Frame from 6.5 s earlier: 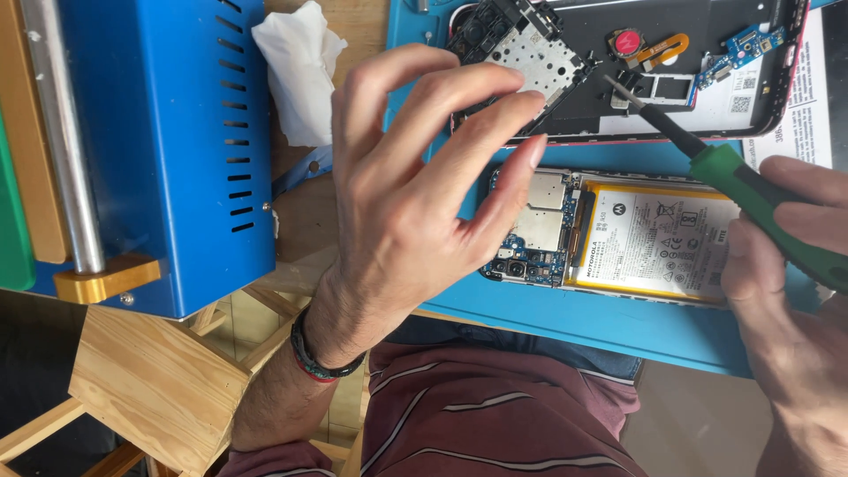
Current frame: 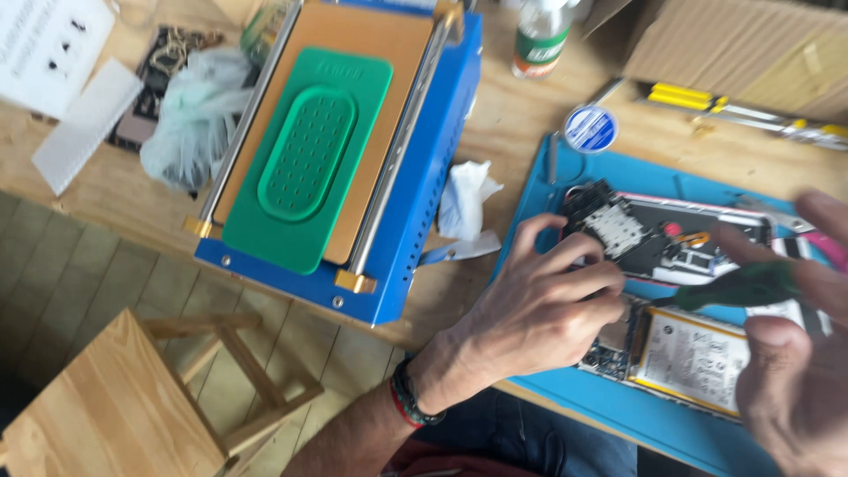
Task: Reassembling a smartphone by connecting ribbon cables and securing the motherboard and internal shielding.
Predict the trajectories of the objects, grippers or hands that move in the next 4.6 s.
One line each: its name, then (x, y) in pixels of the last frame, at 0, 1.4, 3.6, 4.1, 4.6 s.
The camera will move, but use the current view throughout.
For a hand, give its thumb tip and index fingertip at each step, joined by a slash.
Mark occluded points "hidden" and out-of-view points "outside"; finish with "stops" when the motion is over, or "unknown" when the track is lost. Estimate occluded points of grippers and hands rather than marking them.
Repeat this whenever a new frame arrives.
left hand: (597, 297)/(606, 313) (598, 291)/(602, 308) (603, 256)/(600, 290) (599, 256)/(591, 293) (628, 283)/(611, 303)
right hand: (761, 284)/(735, 279) (765, 315)/(814, 274) unknown

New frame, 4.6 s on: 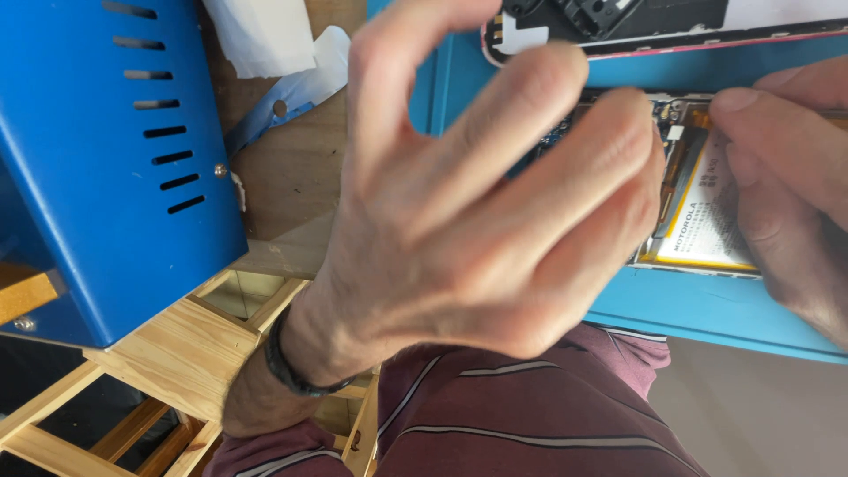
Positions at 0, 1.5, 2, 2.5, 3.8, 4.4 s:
left hand: (645, 122)/(598, 175) (673, 119)/(630, 126) (651, 139)/(587, 157) (629, 161)/(589, 170) (637, 139)/(614, 120) (655, 94)/(594, 129)

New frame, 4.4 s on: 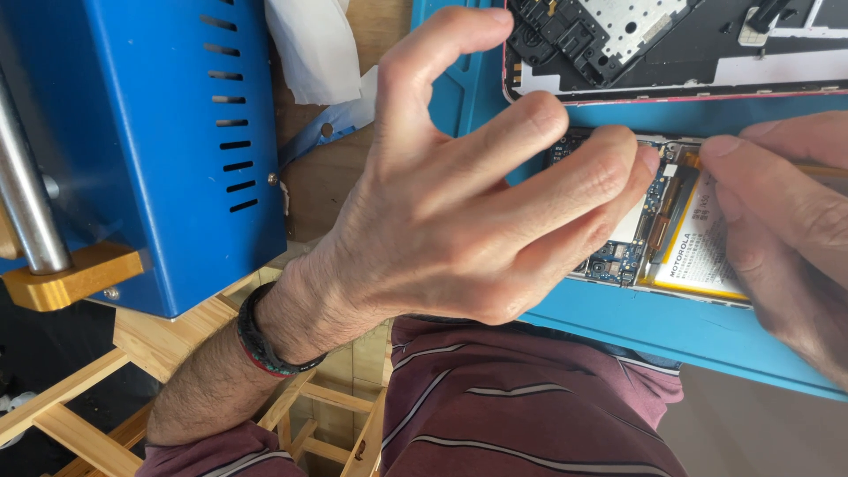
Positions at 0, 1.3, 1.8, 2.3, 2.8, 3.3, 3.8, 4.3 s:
left hand: (644, 139)/(593, 164) (638, 155)/(589, 162) (626, 158)/(590, 167) (593, 185)/(588, 179) (626, 156)/(595, 153) (616, 173)/(589, 180) (617, 162)/(605, 177) (606, 157)/(595, 189)

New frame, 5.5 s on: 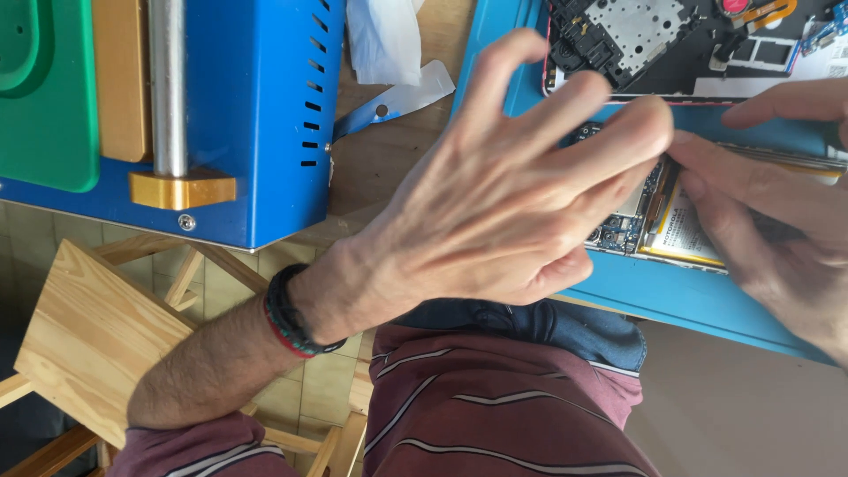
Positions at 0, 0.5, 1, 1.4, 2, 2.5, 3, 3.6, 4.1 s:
left hand: (581, 191)/(620, 143) (578, 153)/(611, 132) (619, 146)/(620, 141) (607, 147)/(628, 141) (611, 131)/(676, 103) (582, 188)/(642, 135) (606, 137)/(617, 134) (596, 148)/(623, 128) (614, 180)/(605, 172)
right hand: (708, 170)/(675, 136) (726, 195)/(710, 161) (712, 195)/(696, 167) (705, 189)/(687, 160) (699, 183)/(687, 159) (705, 240)/(683, 214) (668, 241)/(642, 217) (646, 255)/(639, 228) (650, 241)/(642, 200)

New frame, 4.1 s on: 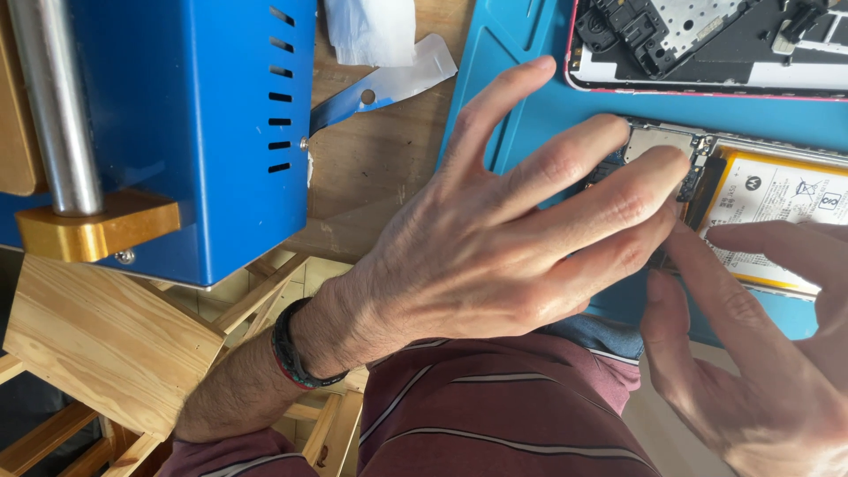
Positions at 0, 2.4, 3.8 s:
left hand: (660, 206)/(649, 194) (622, 171)/(599, 185) (630, 182)/(613, 173)
right hand: (682, 258)/(679, 213) (701, 297)/(675, 233) (701, 228)/(733, 203)

